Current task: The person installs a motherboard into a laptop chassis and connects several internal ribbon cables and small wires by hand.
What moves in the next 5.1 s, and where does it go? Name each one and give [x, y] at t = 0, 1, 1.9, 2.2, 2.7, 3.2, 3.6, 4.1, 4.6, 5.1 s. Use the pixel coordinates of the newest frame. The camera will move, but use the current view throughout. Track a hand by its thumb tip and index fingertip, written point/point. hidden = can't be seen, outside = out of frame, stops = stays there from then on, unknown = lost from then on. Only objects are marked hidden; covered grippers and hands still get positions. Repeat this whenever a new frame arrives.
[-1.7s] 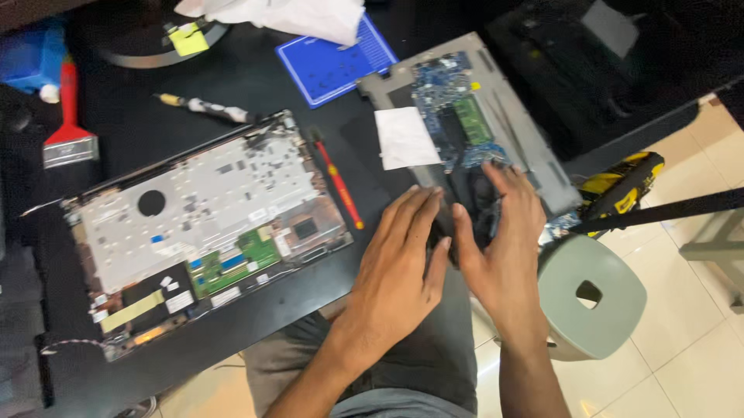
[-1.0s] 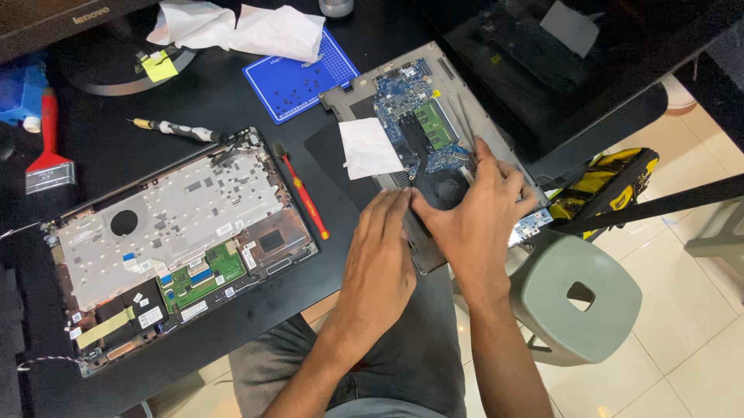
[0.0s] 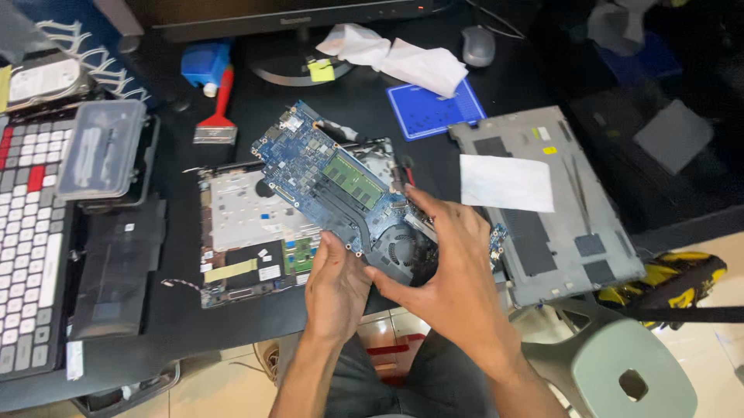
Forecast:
blue laptop motherboard with fan: [374, 212] [357, 265] [394, 249] [343, 224] [347, 160] [328, 170] [299, 192] [286, 194] [282, 185] [276, 184]
left hand: [329, 238]/[340, 261] [354, 190]/[358, 206] [235, 159]/[274, 159] [209, 189]/[236, 176] [274, 235]/[255, 203] [266, 236]/[263, 223] [268, 250]/[270, 228] [269, 244]/[269, 224] [263, 236]/[258, 215] [216, 228]/[204, 199]
right hand: [370, 273]/[407, 193] [406, 291]/[396, 196] [461, 282]/[427, 197] [393, 265]/[382, 182] [392, 207]/[409, 136] [369, 221]/[389, 149] [336, 240]/[350, 168] [321, 244]/[330, 168] [317, 236]/[325, 161] [312, 229]/[316, 156]

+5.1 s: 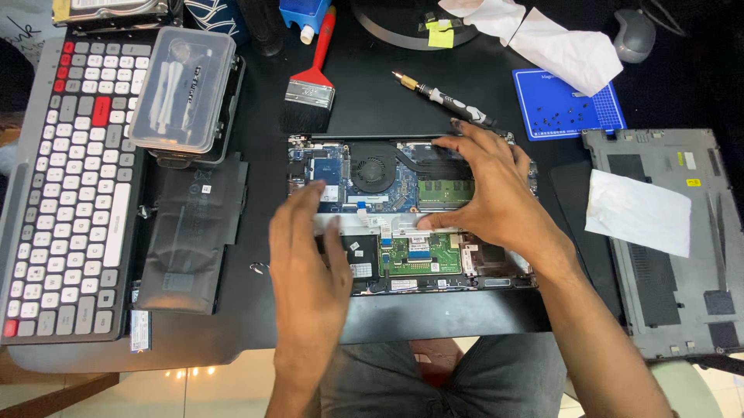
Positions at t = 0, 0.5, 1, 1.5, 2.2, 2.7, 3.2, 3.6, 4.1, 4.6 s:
blue laptop motherboard with fan: [400, 176] [394, 174] [395, 173] [395, 172] [397, 173] [398, 172] [402, 175] [408, 179] [415, 173] [428, 156]
left hand: [330, 221]/[320, 184] [305, 225]/[288, 179] [322, 235]/[260, 184] [310, 246]/[265, 193] [300, 237]/[272, 191] [299, 237]/[280, 194] [299, 238]/[277, 196] [381, 243]/[377, 193] [481, 214]/[477, 125] [501, 187]/[499, 84]
right hand: [418, 232]/[436, 145] [414, 228]/[428, 144] [417, 226]/[429, 141] [416, 226]/[426, 143] [421, 226]/[427, 140] [454, 226]/[466, 129] [499, 237]/[484, 134] [528, 141]/[496, 132] [534, 148]/[502, 124] [532, 141]/[517, 106]

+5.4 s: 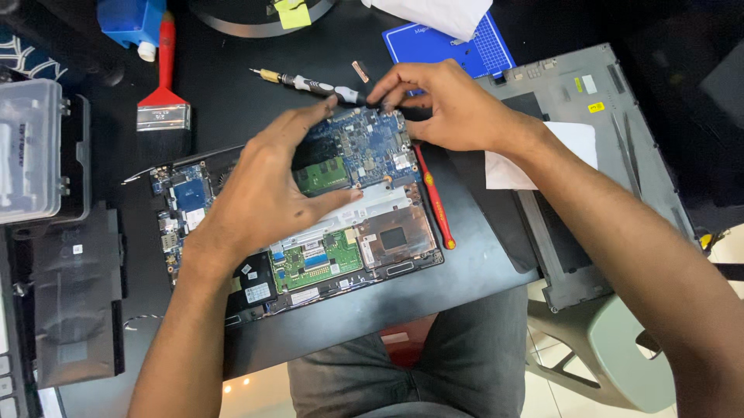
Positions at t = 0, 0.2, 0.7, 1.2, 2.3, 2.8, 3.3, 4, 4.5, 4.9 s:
blue laptop motherboard with fan: [285, 174] [282, 172] [282, 183] [284, 183] [277, 179] [275, 179] [271, 179] [265, 181] stops
left hand: [357, 197]/[332, 101] [359, 199]/[333, 102] [358, 205]/[333, 110] [357, 208]/[330, 112] [187, 221]/[146, 215] [160, 227]/[134, 212] [170, 222]/[123, 208] [156, 223]/[119, 205] [172, 224]/[116, 201] [158, 217]/[124, 191]
right hand: [411, 122]/[372, 103] [405, 121]/[373, 103] [381, 126]/[373, 109] [383, 127]/[371, 107] [383, 128]/[368, 108] [384, 130]/[372, 101] [383, 131]/[369, 98] [382, 125]/[377, 97] stops

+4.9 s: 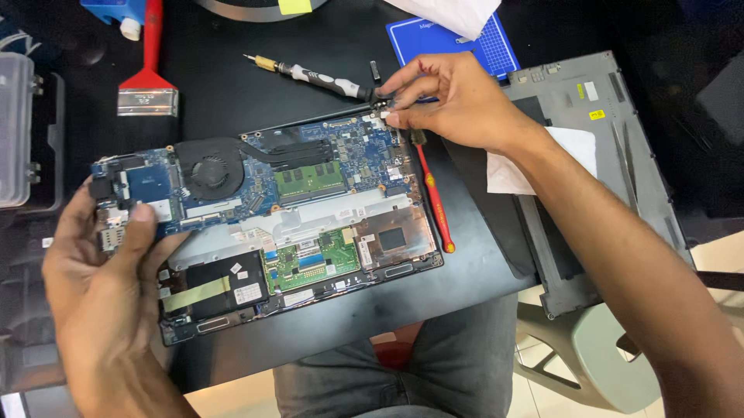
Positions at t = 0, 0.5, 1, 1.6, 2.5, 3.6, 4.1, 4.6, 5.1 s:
black display cable with metal connector: [379, 87] [377, 86] [379, 88] [378, 88] [378, 89] [372, 92] [371, 85] [370, 116] [370, 116]
left hand: [144, 209]/[106, 179] [153, 210]/[102, 176] [157, 209]/[111, 173] [158, 208]/[116, 172] [162, 208]/[109, 173] [182, 216]/[116, 175] [187, 212]/[106, 185] [168, 231]/[127, 209] [165, 239]/[122, 211]
right hand: [385, 120]/[383, 94] [389, 118]/[390, 86] [391, 118]/[391, 85] [391, 117]/[391, 85] [392, 120]/[393, 88] [384, 126]/[387, 103] [383, 129]/[383, 108] [378, 139]/[368, 115] [248, 264]/[247, 232]

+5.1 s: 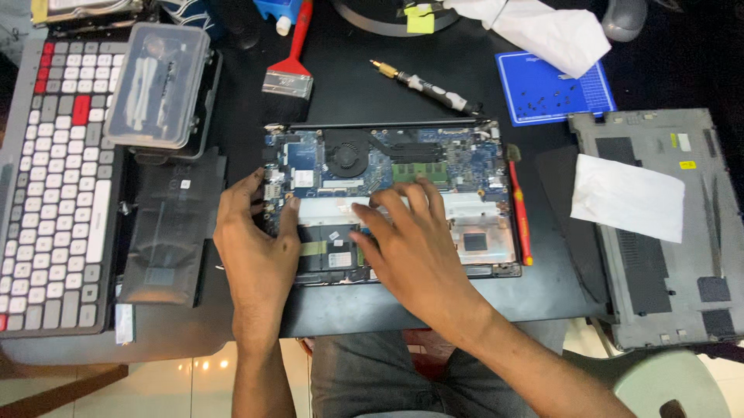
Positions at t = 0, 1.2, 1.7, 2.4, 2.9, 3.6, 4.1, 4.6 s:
left hand: [289, 201]/[263, 170] [294, 200]/[254, 175] [293, 202]/[256, 176] [306, 204]/[298, 173] [407, 209]/[397, 164] [476, 187]/[474, 149] [486, 277]/[494, 298] unknown
right hand: [355, 236]/[360, 208] [338, 197]/[344, 130] [364, 201]/[370, 122] [446, 146]/[449, 119] [500, 193]/[503, 158] [533, 185]/[533, 163] [517, 204]/[530, 174] [529, 192]/[527, 174]

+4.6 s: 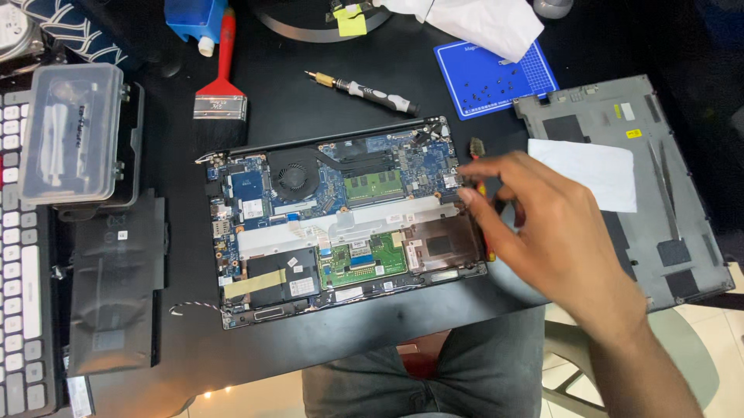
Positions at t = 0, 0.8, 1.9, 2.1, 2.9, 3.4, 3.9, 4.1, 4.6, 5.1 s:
black display cable with metal connector: [423, 135] [423, 135] [404, 129] [403, 129] [397, 134] stops
right hand: [468, 195]/[464, 177] [464, 167]/[462, 153] [415, 132]/[414, 130] [415, 133]/[414, 131] [414, 146]/[407, 130] [406, 153]/[404, 136] [401, 160]/[405, 139] [399, 166]/[407, 142] [404, 171]/[403, 140] [405, 167]/[404, 138]

